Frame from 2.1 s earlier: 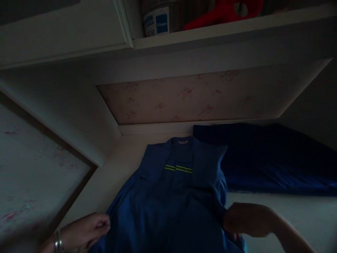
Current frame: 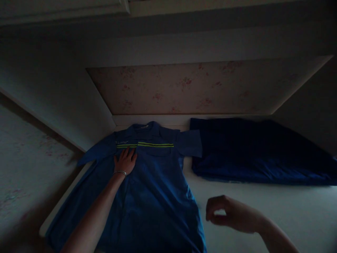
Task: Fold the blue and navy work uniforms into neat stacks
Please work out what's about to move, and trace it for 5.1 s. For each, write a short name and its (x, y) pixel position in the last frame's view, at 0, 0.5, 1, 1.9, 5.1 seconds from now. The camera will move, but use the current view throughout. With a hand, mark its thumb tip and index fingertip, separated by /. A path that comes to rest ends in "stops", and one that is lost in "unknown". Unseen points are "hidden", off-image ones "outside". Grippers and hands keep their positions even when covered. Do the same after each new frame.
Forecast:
navy work shirt with wide reflective stripe: (255, 152) (255, 152) (225, 138) (253, 199) (152, 172)
left hand: (135, 154)/(134, 148) (136, 155)/(134, 149) (135, 152)/(133, 147) (213, 169)/(208, 161) (58, 111)/(68, 117)

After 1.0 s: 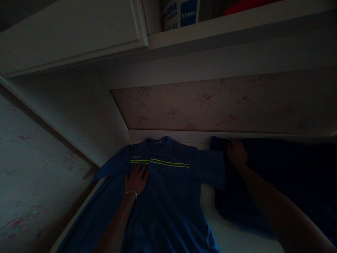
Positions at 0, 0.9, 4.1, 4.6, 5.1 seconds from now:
navy work shirt with wide reflective stripe: (274, 184) outside (165, 203) (144, 224) (131, 246)
left hand: (147, 172)/(146, 165) (250, 220)/(241, 203) (80, 134)/(89, 137) (88, 220)/(83, 213) (190, 244)/(182, 215)
right hand: (229, 143)/(230, 139) outside unknown

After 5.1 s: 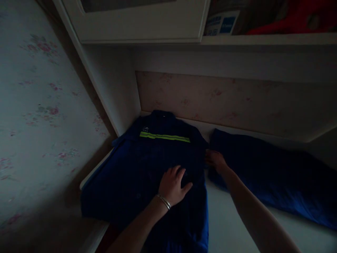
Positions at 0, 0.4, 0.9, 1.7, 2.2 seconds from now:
navy work shirt with wide reflective stripe: (150, 179) (151, 177) (154, 173) (160, 152) (160, 152)
navy work shirt with wide reflective stripe: (271, 177) (271, 177) (271, 177) (291, 182) (283, 179)
left hand: (190, 185)/(185, 171) (182, 195)/(183, 184) (146, 225)/(142, 234) (209, 159)/(216, 149) (203, 152)/(207, 148)
right hand: (207, 151)/(205, 153) (197, 152)/(195, 147) (209, 139)/(209, 141) (222, 137)/(223, 130) (216, 138)/(218, 137)

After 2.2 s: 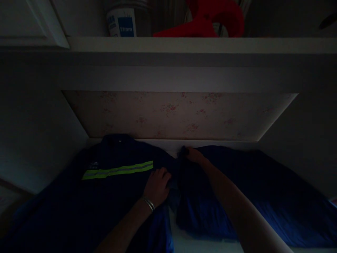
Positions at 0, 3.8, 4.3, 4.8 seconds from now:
navy work shirt with wide reflective stripe: (250, 193) (125, 238) outside (104, 242)
left hand: (165, 185)/(169, 178) outside outside unknown
right hand: (183, 155)/(184, 153) (176, 179)/(181, 168) outside unknown

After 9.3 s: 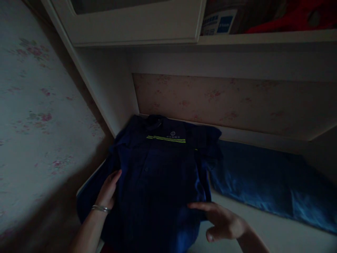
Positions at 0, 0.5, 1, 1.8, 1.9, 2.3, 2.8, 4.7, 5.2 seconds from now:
navy work shirt with round logo: (158, 183) (152, 184) (216, 147) stops
light blue work shirt with short stripe: (269, 179) (269, 179) (269, 179) (269, 179) (269, 179) (271, 184) (272, 183) (291, 246) (222, 173)
left hand: (122, 173)/(121, 171) (92, 191)/(94, 188) (142, 176)/(142, 171) (191, 175)/(190, 167) (190, 175)/(190, 167) (189, 173)/(189, 166) (191, 174)/(189, 165) (242, 202)/(243, 191) (151, 134)/(153, 105)
right hand: (213, 244)/(190, 205) (205, 226)/(186, 190) unknown

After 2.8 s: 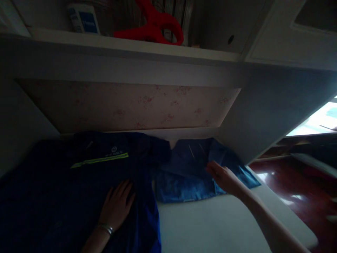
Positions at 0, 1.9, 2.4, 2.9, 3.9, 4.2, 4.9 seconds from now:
light blue work shirt with short stripe: (200, 172) (215, 223) (148, 191) (107, 198) (91, 201) (94, 227) (86, 207)
left hand: (133, 195)/(133, 184) (174, 210)/(177, 194) outside (3, 178)/outside outside outside (135, 185)/(133, 192)

